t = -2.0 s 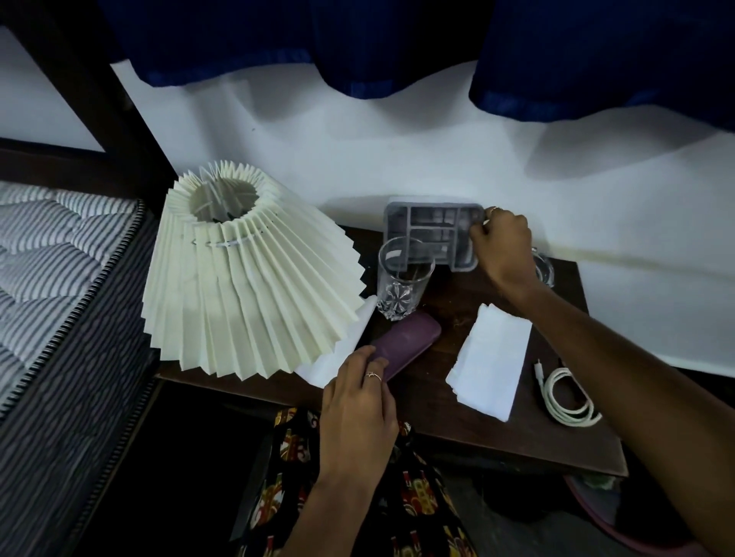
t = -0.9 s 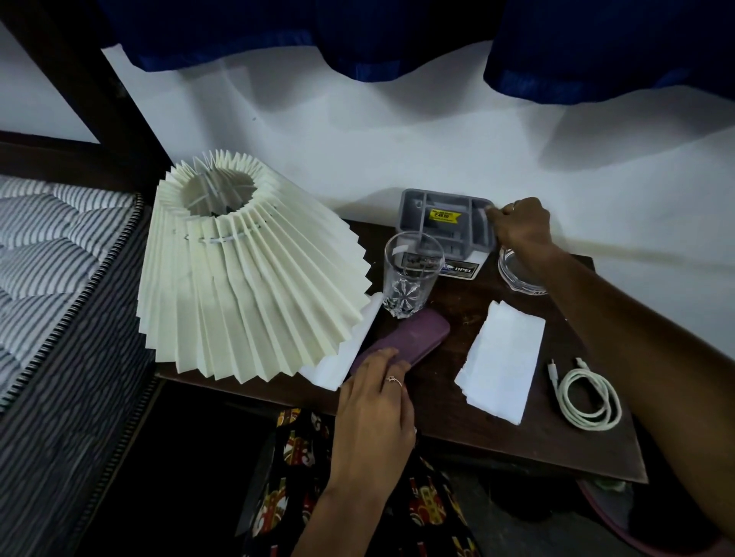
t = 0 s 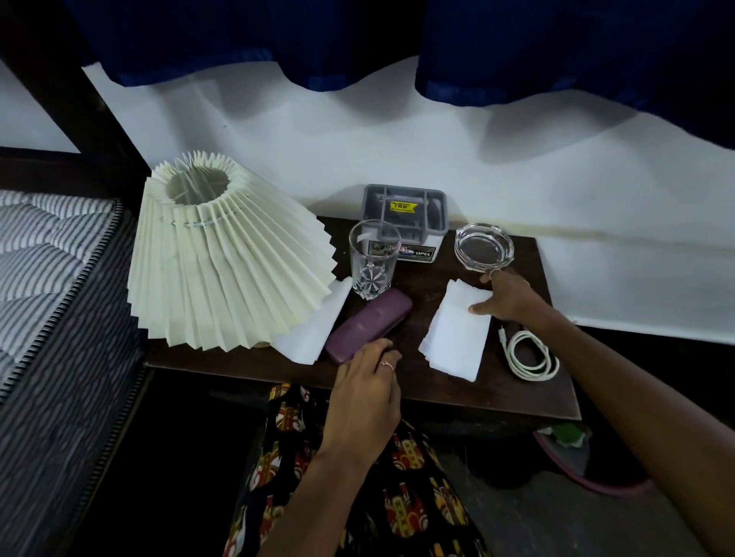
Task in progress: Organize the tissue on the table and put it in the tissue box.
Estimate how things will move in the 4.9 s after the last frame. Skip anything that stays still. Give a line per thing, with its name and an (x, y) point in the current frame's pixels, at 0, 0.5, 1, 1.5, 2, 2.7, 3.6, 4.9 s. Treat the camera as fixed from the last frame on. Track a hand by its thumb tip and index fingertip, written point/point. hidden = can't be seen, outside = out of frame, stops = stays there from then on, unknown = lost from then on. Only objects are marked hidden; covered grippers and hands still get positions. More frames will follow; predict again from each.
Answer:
white tissue: (458, 330) (450, 328) (482, 364) (515, 438) (497, 297) (442, 179) (439, 199) (439, 199)
white tissue: (312, 327) (312, 327) (312, 327) (312, 327) (312, 327) (312, 327) (312, 327) (413, 431)
left hand: (390, 380)/(397, 358) (392, 374)/(400, 351) (428, 359)/(418, 341) (422, 406)/(454, 418) (400, 375)/(409, 363) (315, 364)/(325, 349) (288, 372)/(287, 355) (385, 442)/(408, 420)
right hand: (470, 309)/(484, 282) (468, 311)/(470, 304) (510, 357)/(505, 328) (574, 357)/(534, 362) (478, 297)/(479, 285) (442, 196)/(451, 198) (341, 324)/(333, 325) (432, 447)/(415, 414)

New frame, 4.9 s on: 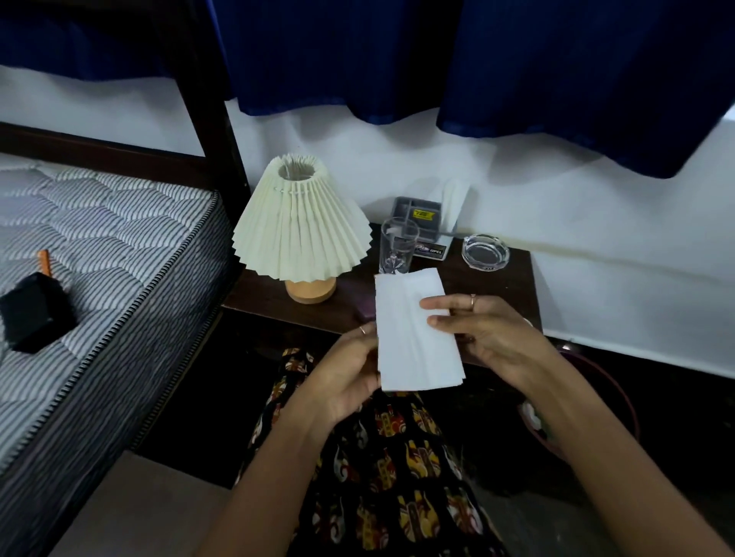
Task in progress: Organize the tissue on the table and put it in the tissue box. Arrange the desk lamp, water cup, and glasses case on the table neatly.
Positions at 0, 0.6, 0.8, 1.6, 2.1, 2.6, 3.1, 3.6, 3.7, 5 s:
white tissue: (416, 330) (421, 331) (409, 315) (429, 180) (412, 183) (398, 198) stops
desk lamp with pleated shade: (301, 226) (301, 226) (301, 226) (301, 226) (301, 226) (301, 226) (301, 226) (305, 229) (307, 229) (313, 179)
left hand: (397, 333)/(413, 323) (415, 328)/(409, 321) (408, 318)/(402, 306) (361, 310)/(359, 307) (353, 304)/(350, 300) (352, 306)/(350, 301) (330, 308)/(327, 299) (307, 303)/(292, 294) (307, 303)/(292, 303) (306, 249)/(302, 245)
right hand: (427, 327)/(418, 309) (449, 301)/(444, 289) (475, 325)/(434, 332) (440, 178)/(448, 167) (428, 183)/(439, 150) (404, 197)/(408, 191) (406, 215)/(406, 205) (323, 313)/(321, 292) (319, 310)/(322, 297) (334, 252)/(323, 249)

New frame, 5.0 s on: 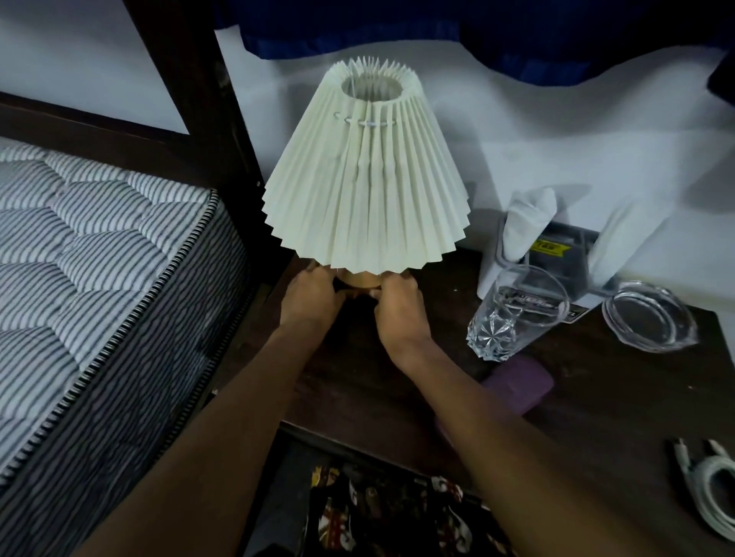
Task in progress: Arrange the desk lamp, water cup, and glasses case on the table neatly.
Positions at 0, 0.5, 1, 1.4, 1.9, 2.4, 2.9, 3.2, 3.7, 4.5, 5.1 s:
clear drinking glass: (516, 314) (516, 314) (510, 314) outside (716, 290) (689, 298) stops
purple glasses case: (509, 393) (509, 393) (509, 393) (509, 393) (509, 393) (509, 393) (509, 393) (509, 393) (477, 398) (453, 327) (448, 319)
left hand: (349, 289)/(341, 279) (372, 329)/(340, 290) (433, 419)/(404, 386) (444, 420)/(416, 386) (427, 415)/(401, 388) (435, 417)/(405, 386) (434, 417)/(406, 389) (429, 415)/(407, 391) (394, 402)/(376, 382) (406, 391)/(388, 371) (426, 392)/(406, 369)
right hand: (393, 299)/(374, 291) (445, 322)/(434, 283) (503, 335)/(523, 336) outside (722, 304)/(734, 308) (692, 307)/(707, 313) (705, 313)/(725, 286) (604, 412)/(598, 376) (488, 414)/(482, 370) (455, 353)/(457, 295) (462, 349)/(473, 290)

